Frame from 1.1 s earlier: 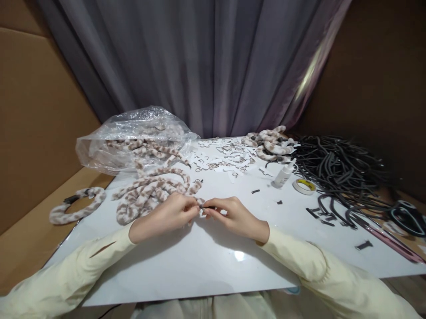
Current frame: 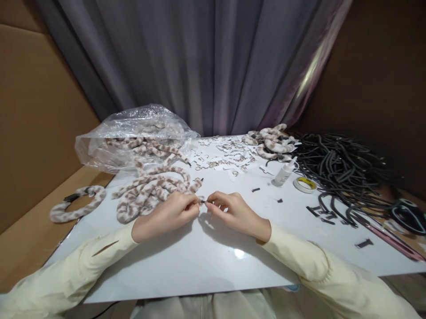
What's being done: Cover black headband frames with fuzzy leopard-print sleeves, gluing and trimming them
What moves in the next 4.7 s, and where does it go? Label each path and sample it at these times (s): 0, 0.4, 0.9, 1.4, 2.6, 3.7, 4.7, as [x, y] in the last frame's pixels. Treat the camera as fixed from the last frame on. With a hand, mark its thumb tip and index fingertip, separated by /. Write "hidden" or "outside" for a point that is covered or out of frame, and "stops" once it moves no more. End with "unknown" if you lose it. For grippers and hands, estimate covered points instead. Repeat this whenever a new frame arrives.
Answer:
fuzzy leopard-print sleeve with black frame tip: [200, 203] [201, 205] [203, 207] [202, 208] stops
left hand: [194, 206]/[188, 213] [197, 208]/[190, 215] [197, 212]/[191, 220] [197, 213]/[192, 219] [205, 213]/[204, 209] [202, 212]/[202, 212] [196, 213]/[194, 221]
right hand: [208, 205]/[207, 207] [208, 208]/[205, 211] [207, 209]/[205, 215] [206, 209]/[203, 212] [208, 215]/[204, 222] [204, 209]/[203, 213] [202, 211]/[201, 224]

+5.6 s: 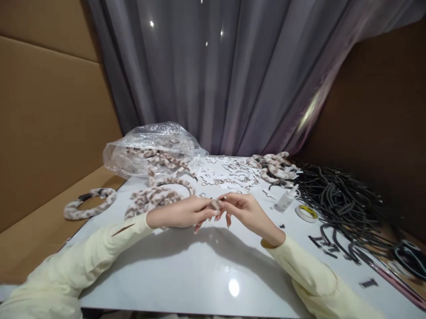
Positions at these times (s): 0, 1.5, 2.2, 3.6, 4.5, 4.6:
fuzzy leopard-print sleeve with black frame tip: [214, 205] [193, 230] [192, 241] [173, 233] [200, 203] [200, 202]
left hand: [217, 215]/[215, 220] [193, 234]/[184, 236] [187, 246]/[180, 256] [190, 248]/[188, 261] [217, 197]/[209, 210] [217, 196]/[208, 208]
right hand: [219, 203]/[216, 209] [203, 233]/[202, 240] [199, 248]/[196, 254] [201, 242]/[194, 248] [222, 191]/[218, 199] [221, 190]/[217, 194]

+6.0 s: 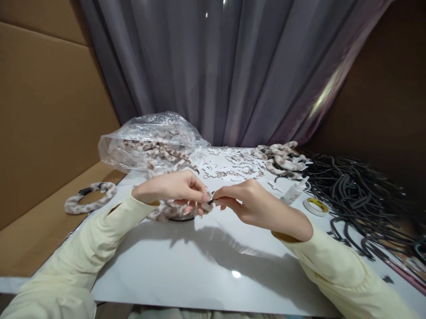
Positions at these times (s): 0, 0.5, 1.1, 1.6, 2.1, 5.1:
fuzzy leopard-print sleeve with black frame tip: [202, 205] [215, 206] [206, 194] [203, 192] [203, 187] [182, 203]
left hand: [210, 202]/[206, 211] [211, 206]/[218, 213] [211, 195]/[218, 200] [210, 192]/[215, 178] [214, 187]/[209, 168] [176, 153]/[177, 153]
right hand: [226, 199]/[215, 206] [230, 206]/[219, 213] [224, 193]/[219, 198] [220, 191]/[219, 197] [223, 189]/[217, 196] [206, 211]/[198, 198]

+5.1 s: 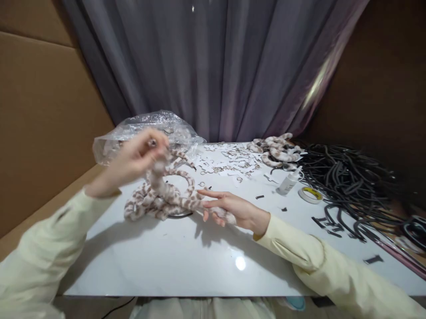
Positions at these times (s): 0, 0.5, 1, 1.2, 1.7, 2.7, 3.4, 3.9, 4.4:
fuzzy leopard-print sleeve with black frame tip: [178, 198] [172, 247] [172, 252] [171, 251] [170, 250] [166, 244] [175, 236] stops
left hand: [169, 149]/[169, 150] [203, 233]/[202, 213] [196, 218]/[200, 216] [193, 215]/[196, 215] [188, 217]/[196, 214] [192, 207]/[195, 201] [217, 193]/[218, 201] [215, 195]/[213, 204] [214, 194]/[211, 201]
right hand: [202, 204]/[195, 193] [195, 204]/[189, 204] [195, 203]/[187, 206] [195, 201]/[191, 213] [197, 214]/[201, 210] [215, 191]/[209, 185] [215, 183]/[220, 192] [215, 185]/[217, 192] [216, 185]/[216, 186]

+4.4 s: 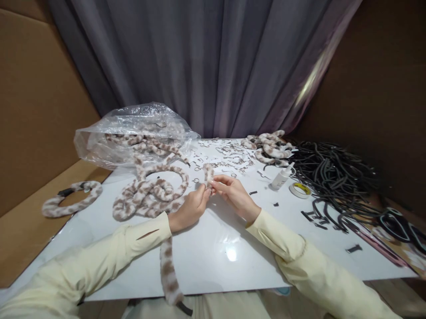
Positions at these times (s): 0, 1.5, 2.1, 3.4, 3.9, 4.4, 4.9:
left hand: [208, 191]/[206, 198] [208, 193]/[210, 189] [205, 190]/[207, 187] [208, 192]/[209, 197] [209, 190]/[212, 188] [211, 187]/[210, 186] [209, 188]/[205, 199]
right hand: [211, 182]/[210, 182] [218, 191]/[214, 196] [213, 190]/[212, 193] [211, 180]/[214, 187] [210, 183]/[212, 186] [208, 189]/[209, 193] [213, 179]/[217, 184]

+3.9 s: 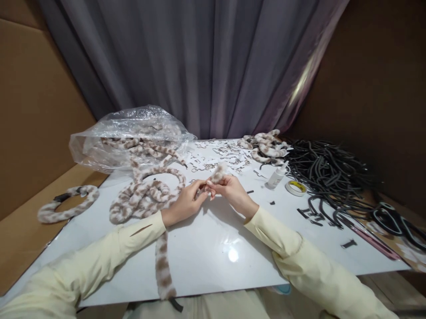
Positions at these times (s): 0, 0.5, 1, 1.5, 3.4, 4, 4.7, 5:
fuzzy leopard-print sleeve: [161, 170] [161, 170] [161, 170] [161, 170] [158, 169] [198, 174] [209, 201] [207, 203]
left hand: [206, 190]/[209, 188] [207, 188]/[206, 186] [205, 189]/[201, 200] [206, 193]/[206, 198] [142, 154]/[144, 150] [187, 185]/[187, 170] [158, 194]/[171, 192] [161, 199]/[166, 199]
right hand: [206, 183]/[208, 186] [205, 189]/[205, 193] [210, 179]/[214, 184] [205, 185]/[208, 185] [180, 173]/[174, 171] [211, 151]/[215, 146] [249, 168]/[246, 175] [247, 164]/[256, 184]

